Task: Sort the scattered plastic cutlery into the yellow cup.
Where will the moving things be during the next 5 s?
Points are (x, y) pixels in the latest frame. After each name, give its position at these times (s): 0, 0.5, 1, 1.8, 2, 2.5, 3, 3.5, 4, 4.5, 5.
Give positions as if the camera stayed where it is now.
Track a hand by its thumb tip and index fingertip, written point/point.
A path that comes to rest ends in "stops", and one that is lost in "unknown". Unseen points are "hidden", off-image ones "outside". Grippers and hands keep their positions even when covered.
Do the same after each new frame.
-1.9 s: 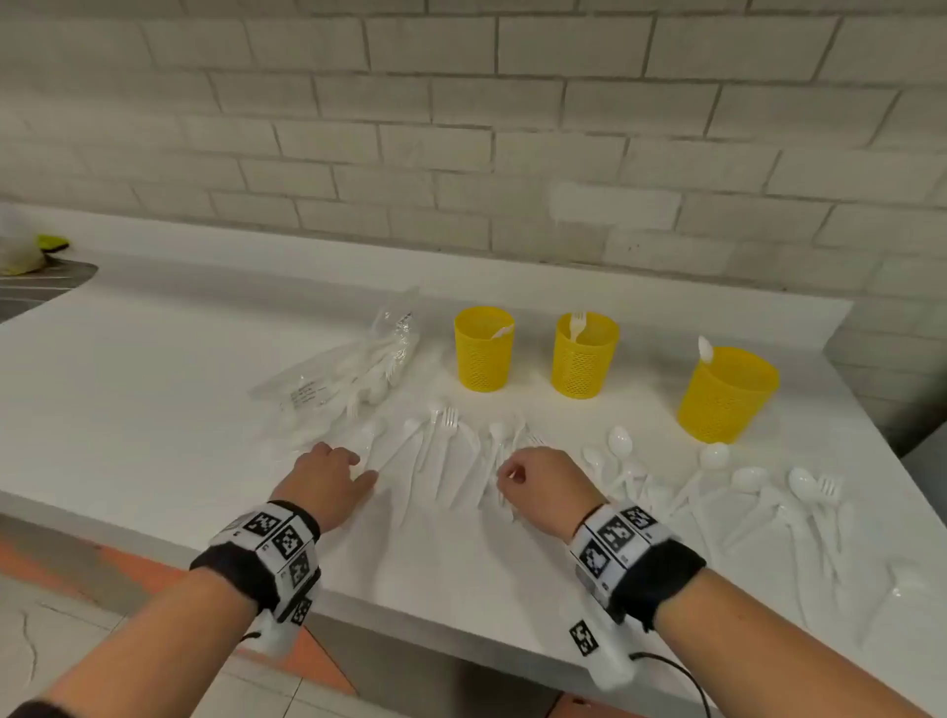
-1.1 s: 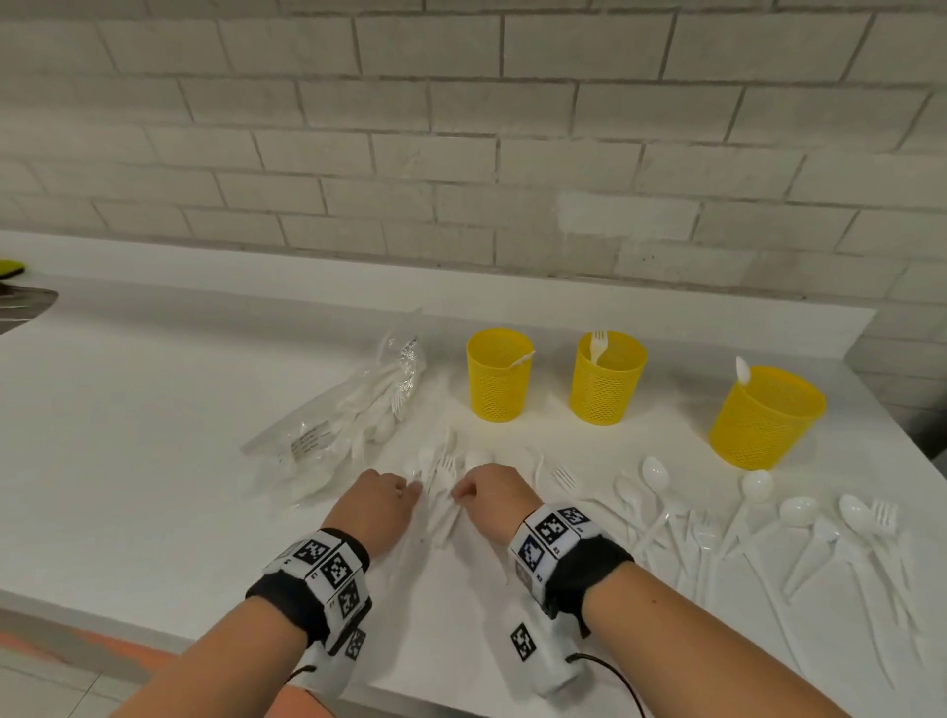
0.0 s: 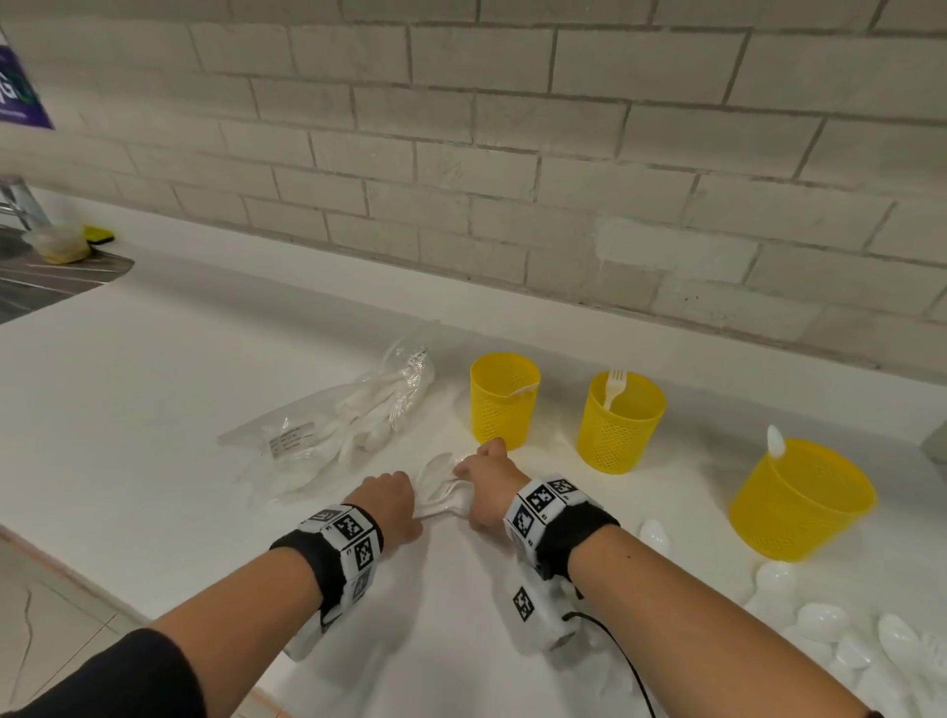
bunch of white plastic cutlery: (440, 493) (462, 456) (468, 396) (514, 393) (525, 396) (531, 397) (534, 400) (512, 387) (457, 361) (478, 364) (506, 367)
pair of white plastic knives: hidden hidden hidden hidden hidden hidden hidden (554, 388) (569, 304) (543, 369) (543, 369)
left hand: (415, 518)/(400, 494) (462, 486)/(456, 488) (499, 381)/(490, 408) (542, 404)/(533, 405) (541, 411)/(538, 388) (556, 410)/(549, 391) (551, 410)/(549, 410) (529, 389)/(531, 394) (474, 365)/(475, 373) (497, 366)/(496, 373) (517, 374)/(511, 378)
right hand: (473, 513)/(460, 468) (484, 417)/(484, 390) (526, 432)/(526, 393) (568, 410)/(564, 368) (553, 338)/(557, 336) (565, 342)/(561, 345) (557, 345)/(556, 354) (561, 357)/(556, 349) (596, 267)/(584, 265) (534, 328)/(525, 334) (595, 316)/(597, 327)

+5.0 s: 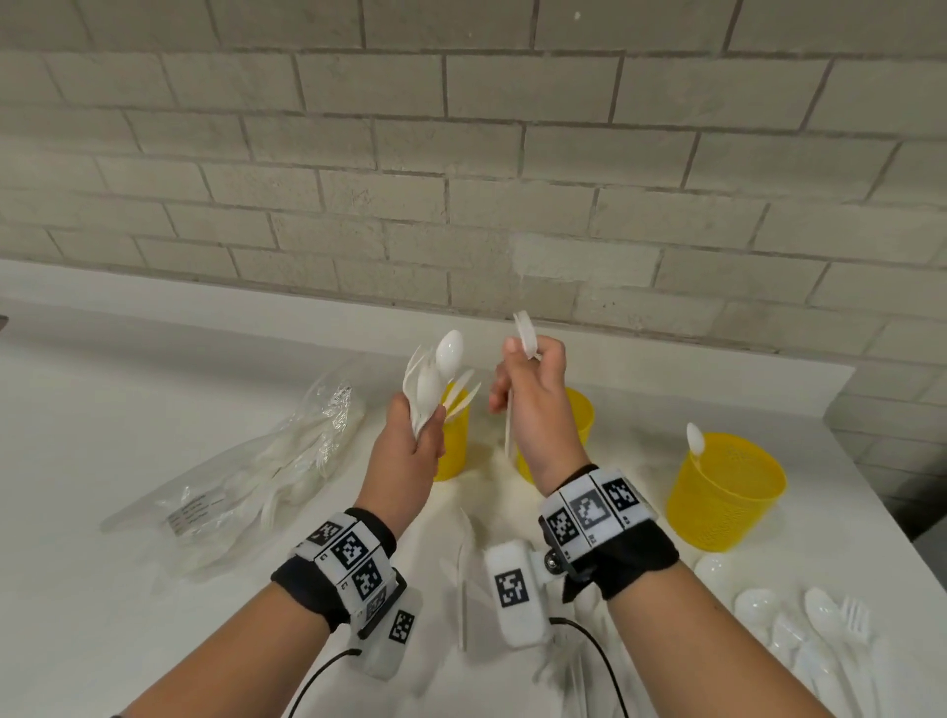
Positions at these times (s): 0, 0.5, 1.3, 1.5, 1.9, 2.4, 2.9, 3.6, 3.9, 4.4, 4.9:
bunch of white plastic cutlery: (425, 401) (447, 405) (428, 400) (438, 398) (472, 413) (466, 408) (482, 402) (630, 411) (790, 376) (734, 472) (734, 472)
bunch of white plastic forks: (518, 370) (489, 385) (537, 354) (556, 374) (534, 400) (583, 338) (550, 417) stops
bunch of white plastic cutlery: (566, 635) (566, 635) (566, 635) (566, 635) (566, 635) (566, 635) (566, 635) (566, 635) (566, 635) (566, 635) (537, 623)
left hand: (438, 406)/(433, 411) (458, 420)/(440, 401) (447, 407)/(442, 416) (450, 394)/(465, 423) (512, 407)/(500, 451) (487, 401)/(509, 404) (501, 409)/(506, 399) (626, 456)/(626, 435) (596, 451)/(581, 415) (549, 472)/(555, 440) (492, 585)/(428, 594)
right hand: (506, 341)/(510, 352) (460, 375)/(462, 377) (581, 314)/(563, 319) (546, 325)/(551, 336) (501, 362)/(494, 392) (604, 309)/(588, 303) (539, 355)/(560, 340) (598, 417)/(622, 418) (747, 367)/(777, 376) (715, 422)/(764, 404) (561, 609)/(577, 582)

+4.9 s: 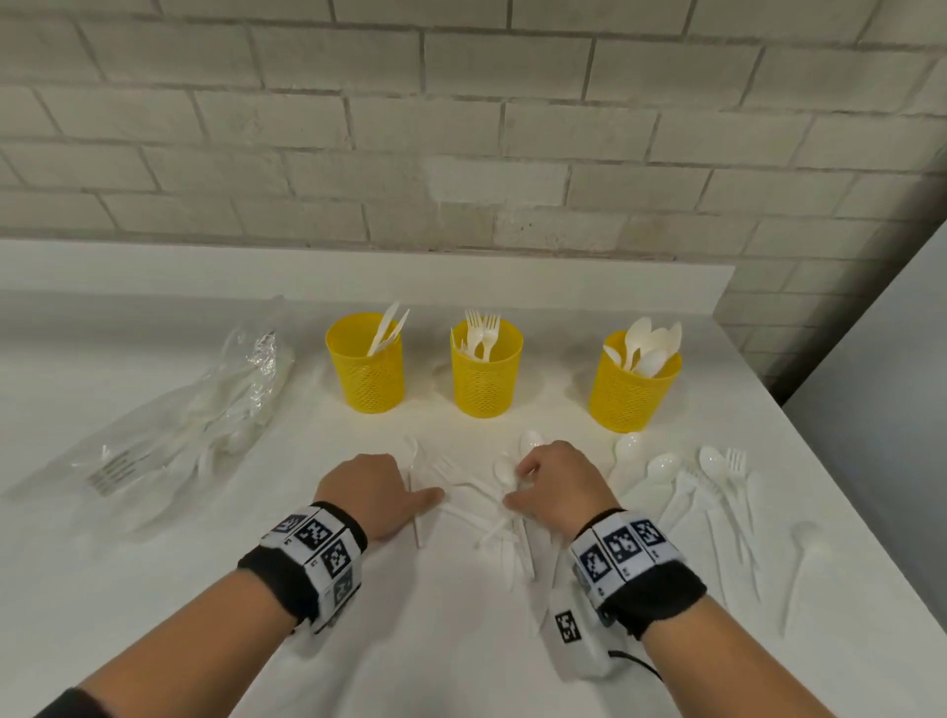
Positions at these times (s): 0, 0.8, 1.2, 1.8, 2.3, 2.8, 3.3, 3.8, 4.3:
bunch of white plastic cutlery: (485, 511) (454, 474) (441, 475) (448, 466) (428, 402) (411, 376) (328, 311) (326, 306) (380, 301)
pair of white plastic knives: hidden hidden hidden hidden hidden (489, 383) (442, 275) (381, 318) (381, 318)
left hand: (443, 489)/(384, 508) (450, 530)/(414, 463) (414, 508)/(421, 466) (418, 492)/(420, 463) (439, 411)/(438, 393) (430, 380)/(437, 367) (347, 306)/(346, 312) (351, 304)/(344, 304) (401, 311)/(390, 305)
right hand: (505, 496)/(517, 474) (486, 493)/(487, 414) (467, 481)/(464, 455) (470, 472)/(455, 442) (442, 384)/(434, 400) (464, 340)/(456, 352) (462, 239)/(454, 235) (367, 251)/(369, 250) (412, 269)/(412, 272)

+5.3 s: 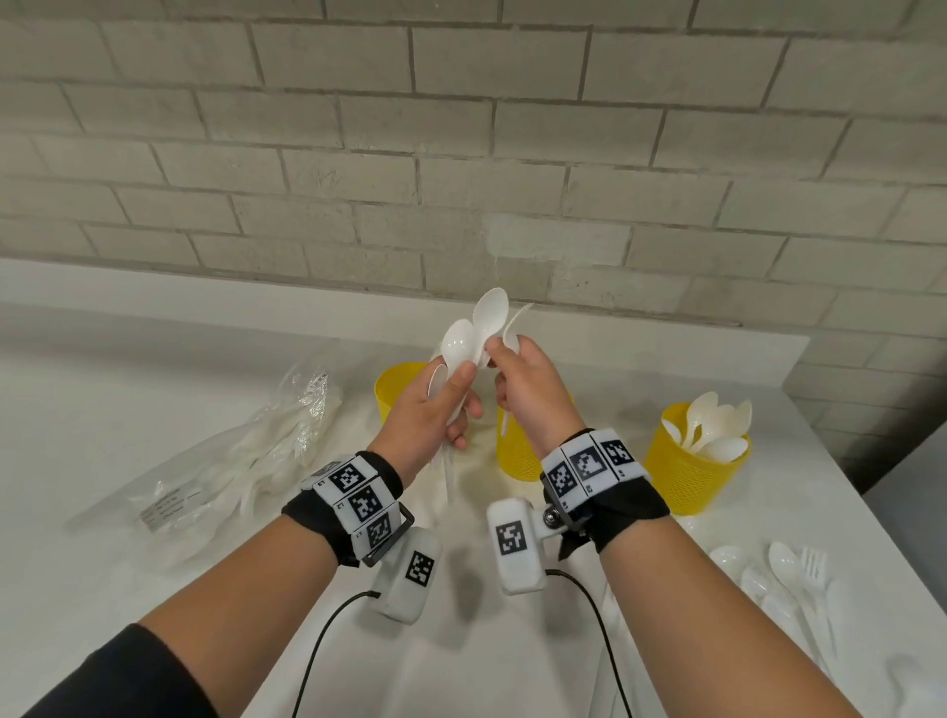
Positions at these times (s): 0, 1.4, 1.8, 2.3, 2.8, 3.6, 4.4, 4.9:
bunch of white plastic cutlery: (457, 373) (468, 355) (473, 361) (507, 388) (564, 386) (710, 418) stops
few white plastic forks: (511, 355) (541, 346) (554, 356) hidden hidden (537, 398) stops
bunch of white plastic cutlery: (784, 595) (784, 595) (784, 595) (784, 595) (784, 595) (784, 595) (688, 633) (673, 611)
left hand: (473, 360)/(486, 373) (472, 362)/(487, 359) (478, 363)/(497, 362) (529, 391)/(532, 399) (603, 360)/(591, 365) (689, 448)/(687, 433) (590, 621)/(578, 569) (712, 672)/(610, 576)
right hand: (489, 337)/(485, 354) (557, 332)/(555, 333) (555, 352)/(544, 327) (534, 325)/(524, 304) (547, 437)/(552, 402) (729, 414)/(751, 394) (668, 604)/(659, 584) (745, 635)/(719, 584)

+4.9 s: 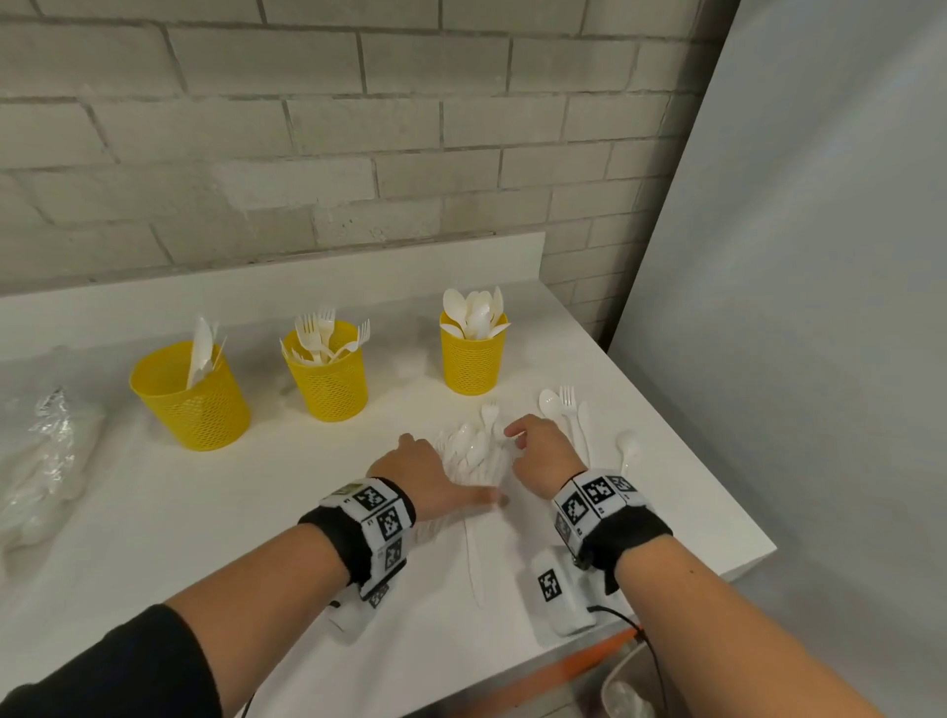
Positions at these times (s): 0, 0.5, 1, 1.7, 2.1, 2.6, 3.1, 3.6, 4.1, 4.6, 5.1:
bunch of white plastic cutlery: (471, 466) (447, 442) (456, 430) (469, 438) (455, 442) (443, 459) (446, 453) (433, 421) (411, 411) (346, 376) (277, 353)
left hand: (503, 494)/(429, 466) (447, 483)/(420, 431) (451, 466)/(430, 428) (468, 496)/(425, 435) (435, 502)/(425, 435) (424, 486)/(419, 452) (429, 477)/(423, 446) (430, 447)/(427, 427) (437, 429)/(432, 431) (390, 380)/(390, 378) (330, 338)/(331, 361)
right hand: (525, 461)/(505, 435) (554, 431)/(578, 412) (515, 465)/(534, 423) (514, 449)/(518, 399) (500, 456)/(492, 387) (464, 486)/(454, 427) (470, 470)/(461, 420) (453, 378)/(447, 364) (445, 325)/(422, 316) (384, 291)/(367, 267) (333, 290)/(339, 302)

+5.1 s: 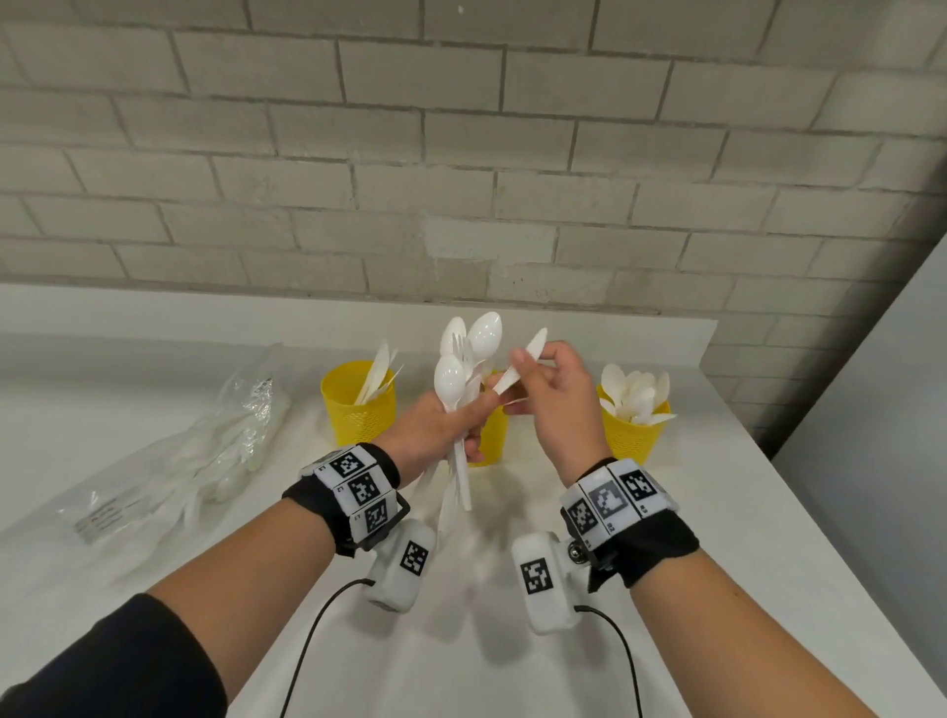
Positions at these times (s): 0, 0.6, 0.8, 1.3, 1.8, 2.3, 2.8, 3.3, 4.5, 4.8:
bunch of white plastic cutlery: (459, 397) (408, 383) (380, 375) (311, 368) (304, 369) (290, 350) (302, 316) (291, 338) (353, 366) (390, 367)
white plastic knife: (507, 379) (472, 389) (489, 361) (417, 315) (396, 287) (366, 367) (366, 367) hidden hidden hidden
white plastic knife: hidden hidden (425, 376) (374, 354) (364, 369) hidden hidden hidden hidden hidden
white plastic knife: hidden hidden hidden hidden hidden hidden (352, 401) (402, 308) hidden hidden
white plastic fork: hidden hidden hidden hidden hidden hidden hidden hidden (491, 308) (496, 361)
left hand: (503, 392)/(496, 413) (430, 365)/(457, 380) (417, 362)/(416, 389) (344, 352)/(345, 376) (334, 349)/(339, 385) (319, 330)/(324, 347) (332, 293)/(338, 325) (322, 325)/(328, 342) (387, 354)/(408, 359) (428, 366)/(424, 376)
right hand: (518, 348)/(520, 360) (426, 368)/(431, 387) (465, 322)/(469, 336) (384, 298)/(399, 304) (405, 250)/(381, 257) (383, 356)/(367, 326) (362, 443)/(348, 430) (389, 302)/(373, 311) (503, 290)/(500, 290) (504, 349)/(501, 333)

